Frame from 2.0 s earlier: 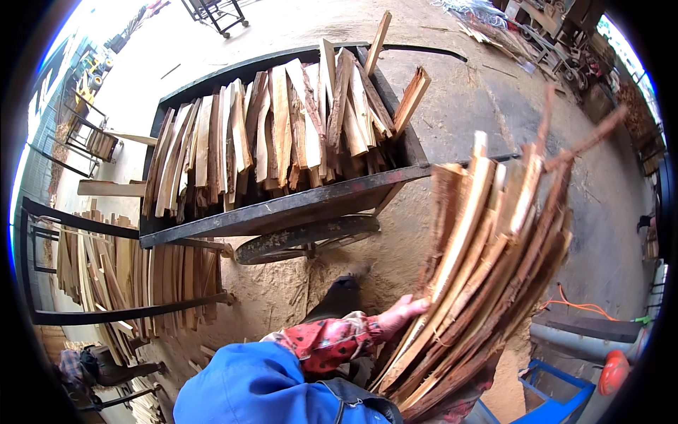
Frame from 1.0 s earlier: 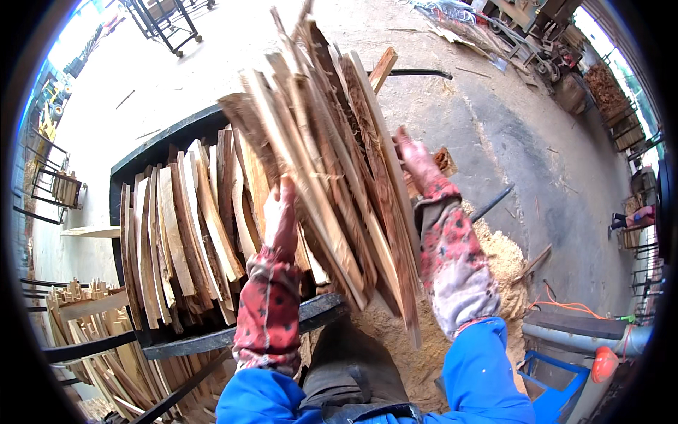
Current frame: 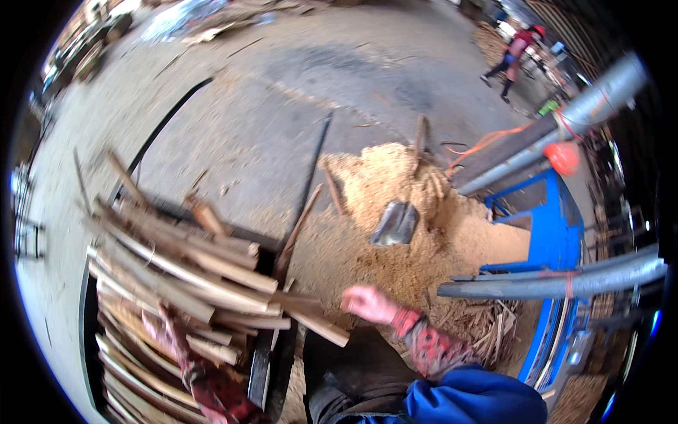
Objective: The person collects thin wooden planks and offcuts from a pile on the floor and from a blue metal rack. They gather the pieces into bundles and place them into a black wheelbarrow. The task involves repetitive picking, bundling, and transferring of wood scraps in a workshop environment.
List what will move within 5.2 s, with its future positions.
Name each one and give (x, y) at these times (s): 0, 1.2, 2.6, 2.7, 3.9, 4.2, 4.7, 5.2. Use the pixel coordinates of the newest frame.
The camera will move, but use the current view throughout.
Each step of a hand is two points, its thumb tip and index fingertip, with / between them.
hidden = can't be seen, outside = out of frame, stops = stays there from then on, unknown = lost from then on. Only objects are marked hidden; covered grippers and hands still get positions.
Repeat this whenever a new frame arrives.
pointed wooden slat: (307, 318) (398, 289) hidden hidden hidden hidden hidden hidden
left hand: (161, 303)/(149, 307) (426, 338)/(426, 315) (358, 320)/(357, 309) (365, 321)/(363, 310) (453, 302)/(447, 298) (462, 323)/(456, 319) (458, 330)/(451, 328) (467, 308)/(462, 307)
right hand: (345, 304)/(344, 296) (454, 342)/(447, 338) (433, 345)/(430, 346) (436, 345)/(433, 347) (440, 369)/(434, 371) (480, 388)/(478, 389) (501, 399)/(498, 402) (499, 403)/(496, 405)

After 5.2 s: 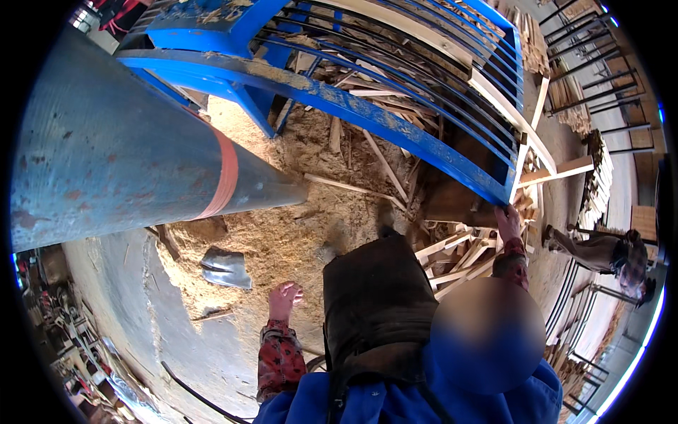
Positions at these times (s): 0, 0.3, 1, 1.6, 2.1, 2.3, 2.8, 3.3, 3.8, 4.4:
thin pale wooden stick: (352, 188) (352, 188) (352, 188) (333, 183) (334, 191) (329, 188) (325, 190) (331, 189) (337, 187) (336, 183)
tapered bark-covered offcut: (335, 135) (335, 135) (335, 135) (335, 135) (335, 135) (335, 135) (332, 122) (345, 146) (343, 173) (343, 173)
broad rough brown offcut: hidden hidden hidden (314, 120) (314, 120) (314, 120) (314, 120) (324, 135) (322, 165) (322, 165)
left hand: (296, 288)/(296, 286) (308, 292)/(308, 290) (329, 233)/(328, 233) (348, 202)/(347, 205) (340, 189)/(341, 189) (336, 188)/(337, 188) (333, 188)/(334, 188) (337, 185)/(337, 185) (348, 184)/(346, 185) (354, 180)/(345, 183)
right hand: (497, 207)/(498, 205) (496, 212)/(499, 211) (385, 217)/(392, 216) (361, 198)/(364, 189) (350, 189)/(354, 187) (343, 136)/(353, 134) (332, 133)/(338, 127) (345, 159)/(349, 148) (350, 155)/(352, 148) (341, 87)/(339, 85)

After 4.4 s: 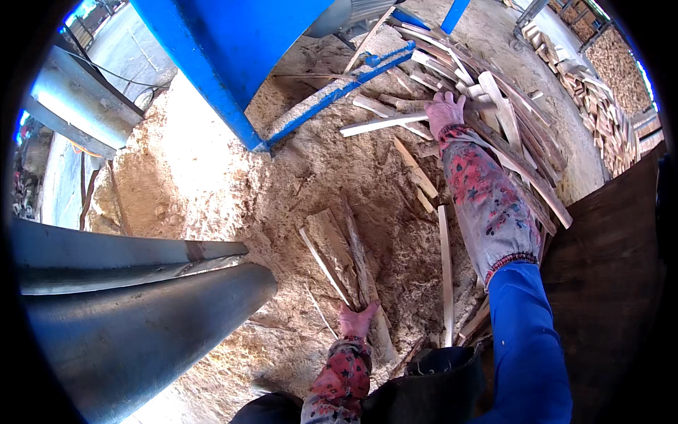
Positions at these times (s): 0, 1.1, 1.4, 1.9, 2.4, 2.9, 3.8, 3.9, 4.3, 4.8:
thin white wood strip: (413, 118) (418, 256) (418, 256) (418, 256) (418, 256) (418, 256) hidden hidden hidden hidden
handful of pale and reddish slats: (514, 154) (495, 152) (487, 150) (486, 160) (482, 181) (448, 225) (436, 243) (436, 243) (429, 236) (369, 265)
left hand: (379, 302)/(360, 296) (374, 302)/(360, 294) (372, 303)/(355, 295) (368, 303)/(352, 297) (372, 301)/(353, 295) (370, 301)/(350, 298) (371, 302)/(356, 295) (372, 301)/(359, 295) (369, 300)/(359, 294) (352, 308)/(348, 306)
right hand: (435, 114)/(431, 108) (530, 165)/(535, 164) (525, 163)/(530, 172) (521, 171)/(522, 177) (513, 183)/(512, 183) (491, 229)/(493, 218) (453, 212)/(464, 209) (465, 205)/(474, 202) (467, 200)/(457, 215) (394, 259)/(391, 261)

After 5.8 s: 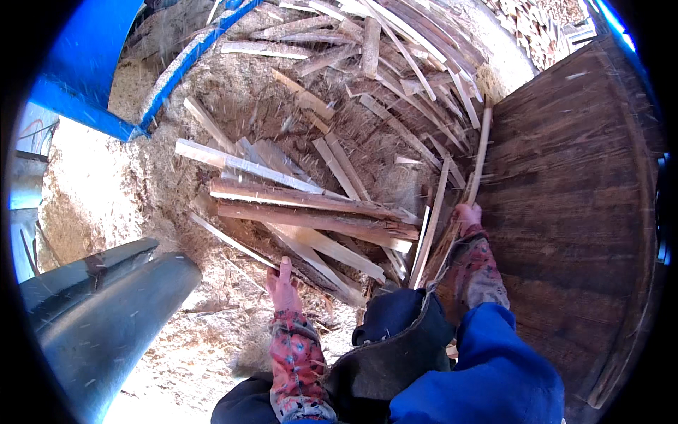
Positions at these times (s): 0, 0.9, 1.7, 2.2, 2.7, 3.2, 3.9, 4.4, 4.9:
thin pale wooden stick: (265, 262) (268, 258) (265, 258) (266, 255) (266, 247) (271, 243) hidden hidden hidden
handful of pale and reddish slats: (302, 210) (302, 210) (302, 210) (302, 210) (283, 201) (278, 201) hidden hidden hidden
long pale wooden slat: (480, 159) (285, 171) (292, 202) (292, 202) (303, 200) (295, 198) (293, 207) (265, 251) (256, 415)
orange-brown wood strip: hidden hidden (323, 190) (323, 190) (315, 183) (317, 180) (310, 165) (272, 169) (283, 218)
short narrow wood strip: (434, 217) (434, 217) (422, 203) (357, 188) (344, 195) (347, 210) hidden hidden hidden
bundle of mixed wood offcuts: hidden hidden hidden hidden (309, 214) (304, 210) (289, 212) (268, 235) (277, 302)
left hand: (284, 258)/(279, 258) (287, 259)/(285, 255) (290, 260)/(284, 255) (289, 257)/(287, 254) (290, 248)/(288, 247) (300, 241)/(297, 234) (282, 257)/(270, 247) (248, 293)/(248, 276) (222, 377)/(238, 313)
right hand: (458, 205)/(460, 204) (363, 246)/(364, 221) (421, 249)/(425, 242) (359, 167)/(369, 174) (345, 174)/(348, 183) (339, 178)/(335, 197) (333, 196)/(321, 204) (329, 207)/(315, 212) (350, 259)/(328, 257)

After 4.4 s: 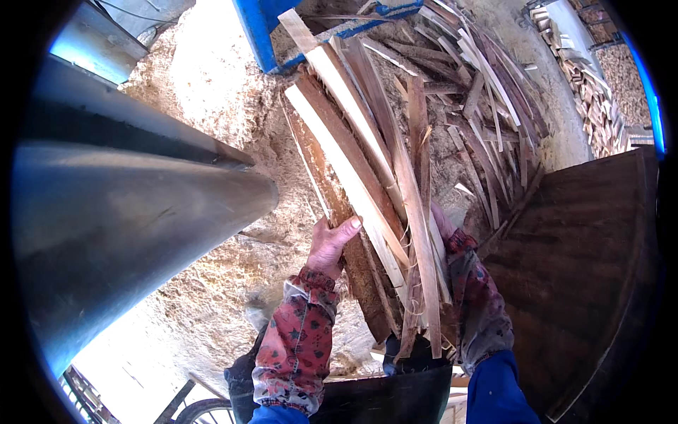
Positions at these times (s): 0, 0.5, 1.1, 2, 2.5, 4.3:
long pale wooden slat: (409, 191) (442, 243) hidden hidden hidden hidden
orange-brown wood strip: (418, 148) (464, 172) hidden hidden hidden hidden
bundle of mixed wood offcuts: (373, 191) (384, 230) (402, 283) outside outside hidden
left hand: (362, 218)/(339, 214) (363, 250)/(346, 228) (359, 355)/(330, 296) outside outside unknown
right hand: (420, 193)/(404, 194) (437, 226)/(416, 222) (476, 313)/(448, 299) outside outside unknown

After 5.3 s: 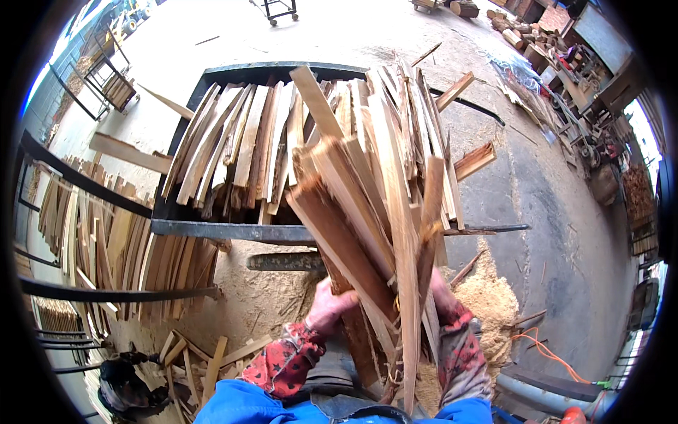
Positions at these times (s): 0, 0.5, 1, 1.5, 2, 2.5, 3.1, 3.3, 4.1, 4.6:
bundle of mixed wood offcuts: (371, 249) (333, 146) (333, 157) (344, 148) (344, 148) hidden hidden hidden hidden hidden
left hand: (360, 294)/(360, 277) (298, 108)/(294, 119) (318, 168)/(301, 157) (352, 191)/(340, 165) (341, 201)/(334, 176) (435, 311)/(445, 293) (430, 369)/(434, 362) (436, 366)/(439, 358) (417, 394)/(422, 388) outside
right hand: (419, 264)/(402, 271) (375, 111)/(377, 132) (377, 212)/(384, 202) (350, 279)/(360, 272) (358, 263)/(363, 257) (398, 338)/(399, 338) (400, 379)/(397, 381) (390, 375)/(385, 379) (382, 404)/(375, 404) outside/(361, 422)

